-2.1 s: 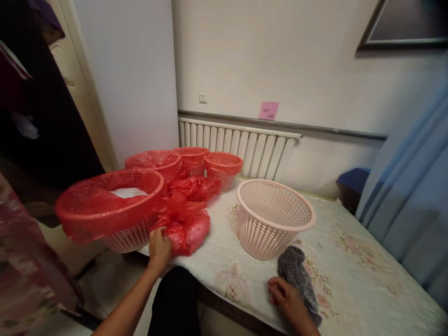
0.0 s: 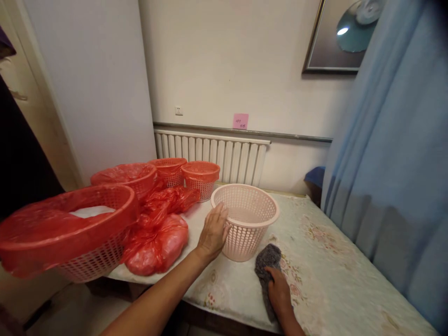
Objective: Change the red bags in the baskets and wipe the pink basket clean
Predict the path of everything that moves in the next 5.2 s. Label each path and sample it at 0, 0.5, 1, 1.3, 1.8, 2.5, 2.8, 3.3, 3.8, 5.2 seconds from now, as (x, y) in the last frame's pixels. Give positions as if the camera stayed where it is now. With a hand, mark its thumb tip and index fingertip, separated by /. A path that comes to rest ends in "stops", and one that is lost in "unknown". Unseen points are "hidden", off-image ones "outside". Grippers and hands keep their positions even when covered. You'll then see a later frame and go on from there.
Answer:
pink perforated plastic basket: (244, 221) (244, 221) (242, 216) (242, 216) (242, 221) (247, 240) (245, 242) (246, 239) (247, 240) (250, 242)
dark gray cleaning cloth: (269, 273) (293, 239) (243, 235) (245, 235) (262, 234) (241, 266) (267, 266) (254, 267) (259, 267) (282, 260)
left hand: (225, 225)/(228, 211) (233, 225)/(234, 226) (233, 224)/(233, 225) (232, 224)/(234, 226) (229, 223)/(231, 226) (227, 252)/(228, 260) (227, 251)/(230, 257) (228, 256)/(237, 257) (230, 258)/(237, 262) (228, 253)/(236, 255)
right hand: (272, 282)/(266, 269) (305, 232)/(305, 220) (235, 232)/(234, 216) (242, 234)/(240, 222) (259, 230)/(257, 221) (241, 268)/(238, 252) (271, 270)/(266, 251) (259, 264)/(254, 249) (262, 267)/(260, 249) (292, 261)/(284, 246)

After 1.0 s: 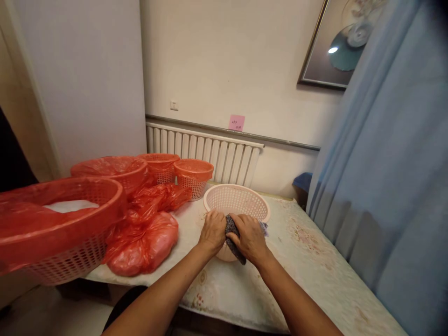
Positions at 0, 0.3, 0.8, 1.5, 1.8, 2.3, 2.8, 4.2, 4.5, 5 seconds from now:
pink perforated plastic basket: (235, 217) (235, 217) (236, 221) (240, 241) (239, 242) (239, 240) (240, 241) (243, 242) (249, 245) (248, 243)
dark gray cleaning cloth: (238, 235) (240, 235) (255, 235) (236, 266) (261, 266) (249, 267) (254, 267) (275, 260) (252, 272) (284, 262)
left hand: (227, 224)/(227, 225) (226, 224)/(228, 227) (223, 223)/(225, 226) (223, 252)/(223, 260) (223, 251)/(225, 257) (223, 256)/(231, 257) (225, 259)/(232, 262) (223, 253)/(231, 256) (235, 268)/(242, 270) (229, 250)/(233, 258)
right hand: (229, 232)/(230, 216) (236, 234)/(235, 222) (254, 231)/(251, 222) (236, 268)/(234, 252) (265, 270)/(261, 252) (254, 265)/(250, 249) (257, 267)/(255, 250) (284, 262)/(277, 246) (255, 277)/(251, 257) (289, 267)/(282, 251)

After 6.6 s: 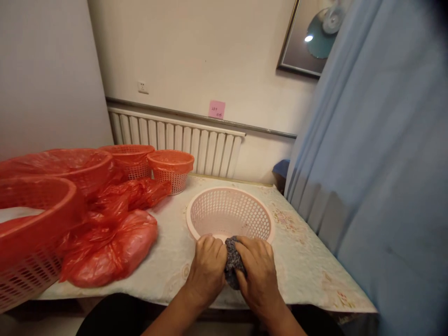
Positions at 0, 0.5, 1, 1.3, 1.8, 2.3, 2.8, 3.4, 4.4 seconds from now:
pink perforated plastic basket: (230, 231) (229, 232) (231, 233) (230, 232) (226, 234) (231, 238) (241, 249) (236, 242) (232, 229)
dark gray cleaning cloth: (234, 260) (263, 242) (238, 264) (250, 259) (271, 219) (263, 235) (240, 238) (237, 233) (260, 226)
left hand: (225, 254)/(230, 260) (218, 244)/(222, 252) (222, 259)/(227, 265) (217, 254)/(223, 258) (201, 249)/(201, 253) (202, 244)/(201, 256) (225, 275)/(229, 265) (225, 268)/(228, 257) (231, 251)/(229, 244)
right hand: (242, 265)/(233, 246) (270, 244)/(264, 232) (240, 271)/(233, 251) (255, 260)/(247, 246) (282, 221)/(280, 212) (268, 232)/(272, 220) (240, 248)/(236, 230) (242, 243)/(237, 227) (260, 229)/(261, 218)

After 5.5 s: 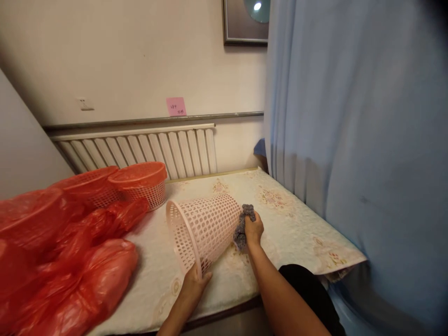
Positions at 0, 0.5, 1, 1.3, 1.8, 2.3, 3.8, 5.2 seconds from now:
pink perforated plastic basket: (203, 231) (202, 242) (202, 247) (204, 246) (206, 239) (200, 238) (203, 241) (212, 237)
dark gray cleaning cloth: (244, 227) (190, 235) (241, 220) (218, 227) (191, 244) (224, 225) (232, 227) (197, 237)
left hand: (213, 268)/(212, 259) (198, 253)/(206, 255) (189, 240)/(202, 243) (183, 233)/(199, 235) (181, 244)/(196, 244) (198, 267)/(205, 265) (192, 269)/(206, 274) (197, 276)/(209, 267)
right hand: (249, 215)/(249, 208) (205, 249)/(191, 231) (242, 216)/(238, 204) (221, 234)/(214, 219) (201, 262)/(189, 241) (228, 227)/(223, 212) (233, 225)/(233, 212) (204, 263)/(194, 249)

